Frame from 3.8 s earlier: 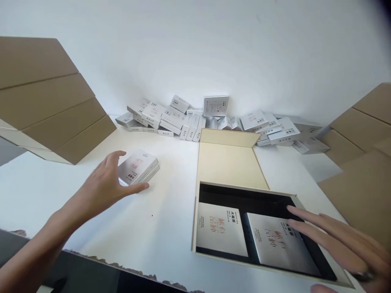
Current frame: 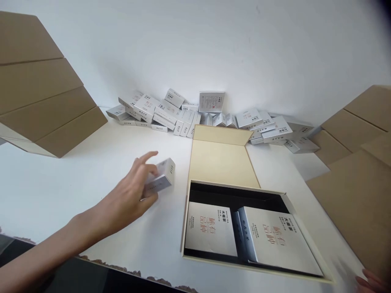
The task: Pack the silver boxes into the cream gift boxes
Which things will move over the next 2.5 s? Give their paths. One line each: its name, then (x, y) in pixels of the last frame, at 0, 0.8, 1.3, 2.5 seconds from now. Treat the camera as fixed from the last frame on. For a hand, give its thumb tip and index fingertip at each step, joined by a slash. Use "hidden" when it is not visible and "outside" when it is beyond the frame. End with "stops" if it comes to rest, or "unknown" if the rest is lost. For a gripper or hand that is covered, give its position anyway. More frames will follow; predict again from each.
silver box with red lettering: (157, 178) (228, 234) (223, 234) (210, 233)
left hand: (157, 192)/(157, 175) outside/(232, 214) (225, 290)/(229, 224) (258, 290)/(248, 201)

